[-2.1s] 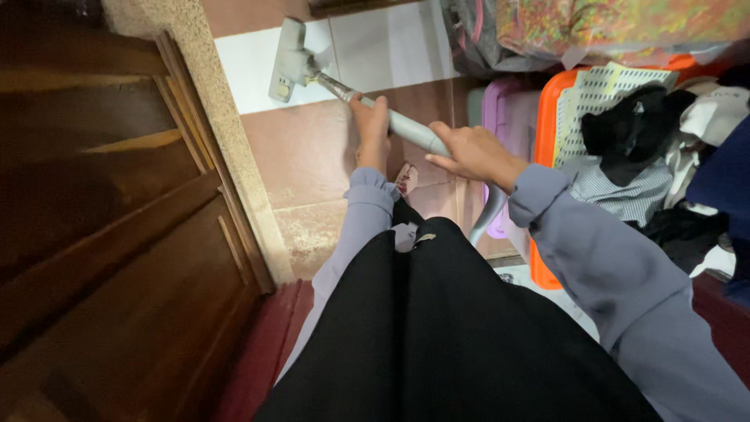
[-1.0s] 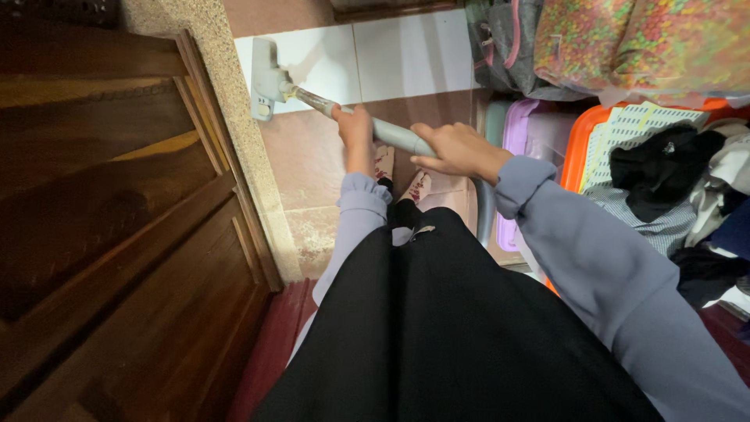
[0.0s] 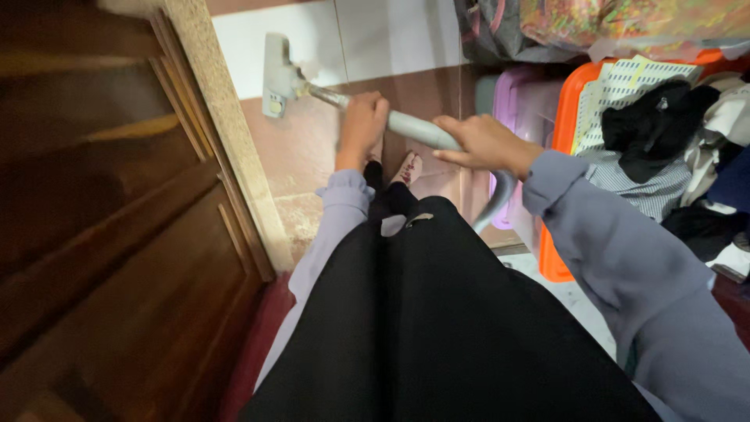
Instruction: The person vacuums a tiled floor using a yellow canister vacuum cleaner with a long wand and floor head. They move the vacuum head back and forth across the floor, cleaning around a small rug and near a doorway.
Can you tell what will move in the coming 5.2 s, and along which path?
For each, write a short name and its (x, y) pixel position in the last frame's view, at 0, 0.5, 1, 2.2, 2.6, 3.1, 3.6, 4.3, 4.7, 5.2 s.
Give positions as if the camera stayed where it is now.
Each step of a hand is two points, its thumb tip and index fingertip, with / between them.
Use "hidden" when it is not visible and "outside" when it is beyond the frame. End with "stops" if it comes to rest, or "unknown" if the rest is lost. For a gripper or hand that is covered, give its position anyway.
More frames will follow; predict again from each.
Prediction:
grey vacuum wand with floor head and hose: (345, 102) (328, 134) (343, 173) (317, 268) (298, 305) (291, 308) (287, 307) (309, 299) (335, 304) (361, 335)
left hand: (381, 101)/(380, 108) (345, 130)/(355, 128) (381, 183)/(379, 168) (353, 258)/(350, 249) (326, 286)/(323, 281) (324, 287)/(315, 281) (321, 277)/(307, 273) (328, 270)/(315, 267) (356, 275)/(340, 273) (383, 309)/(373, 305)
right hand: (436, 158)/(435, 125) (411, 180)/(407, 149) (437, 213)/(429, 181) (397, 287)/(378, 260) (359, 302)/(338, 282) (346, 303)/(322, 286) (330, 305)/(307, 286) (337, 272)/(315, 258) (365, 279)/(340, 264) (406, 333)/(381, 312)

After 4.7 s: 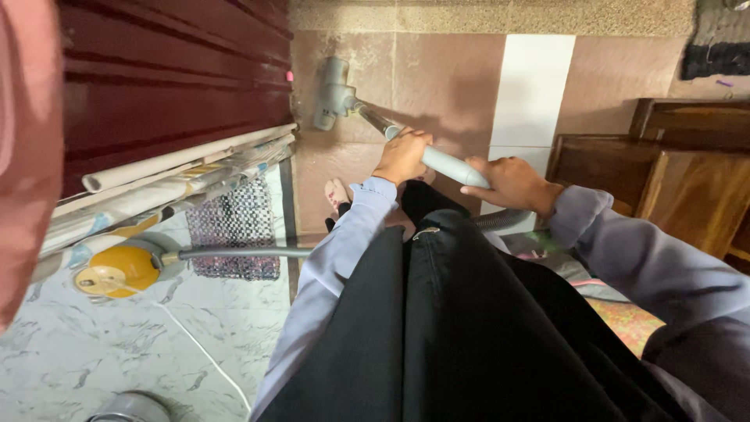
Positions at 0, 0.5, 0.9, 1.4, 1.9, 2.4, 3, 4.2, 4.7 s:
grey vacuum wand with floor head and hose: (393, 132) (345, 158) (332, 191) (327, 197) (301, 201) (297, 241) (301, 287) (238, 327) (208, 355)
left hand: (420, 162)/(429, 146) (367, 185)/(377, 175) (346, 220)/(358, 213) (344, 217)/(349, 208) (311, 222)/(320, 215) (298, 258)/(306, 260) (291, 299)/(300, 302) (227, 335)/(237, 339) (199, 361)/(203, 364)
right hand: (465, 190)/(471, 161) (393, 228)/(407, 197) (364, 268)/(385, 244) (354, 268)/(375, 245) (306, 276)/(333, 256) (276, 324)/(303, 308) (264, 360)/(288, 348) (181, 393)/(210, 386) (135, 403)/(158, 404)

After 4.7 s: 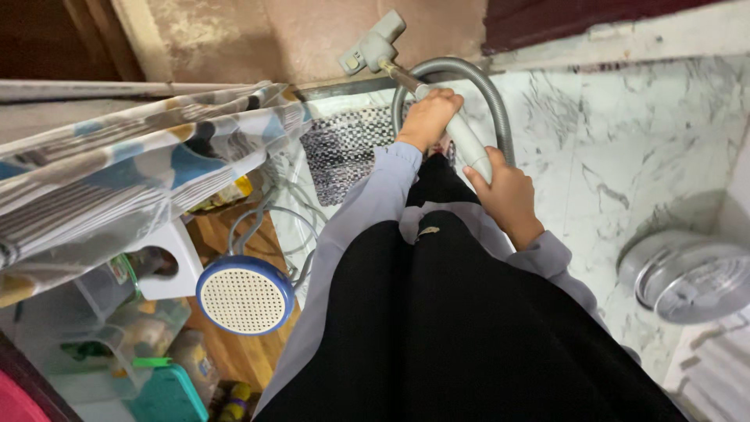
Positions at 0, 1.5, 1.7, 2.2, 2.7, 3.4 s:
grey vacuum wand with floor head and hose: (423, 93) (513, 168) (470, 195) (389, 220) (324, 224) (409, 244)
left hand: (449, 114)/(455, 109) (561, 190)/(571, 179) (514, 202)/(519, 192) (430, 223)/(428, 216) (359, 225)/(356, 217) (443, 236)/(442, 229)
right hand: (466, 169)/(486, 150) (624, 233)/(622, 199) (576, 240)/(566, 208) (474, 259)/(466, 228) (394, 258)/(388, 228) (491, 275)/(480, 248)

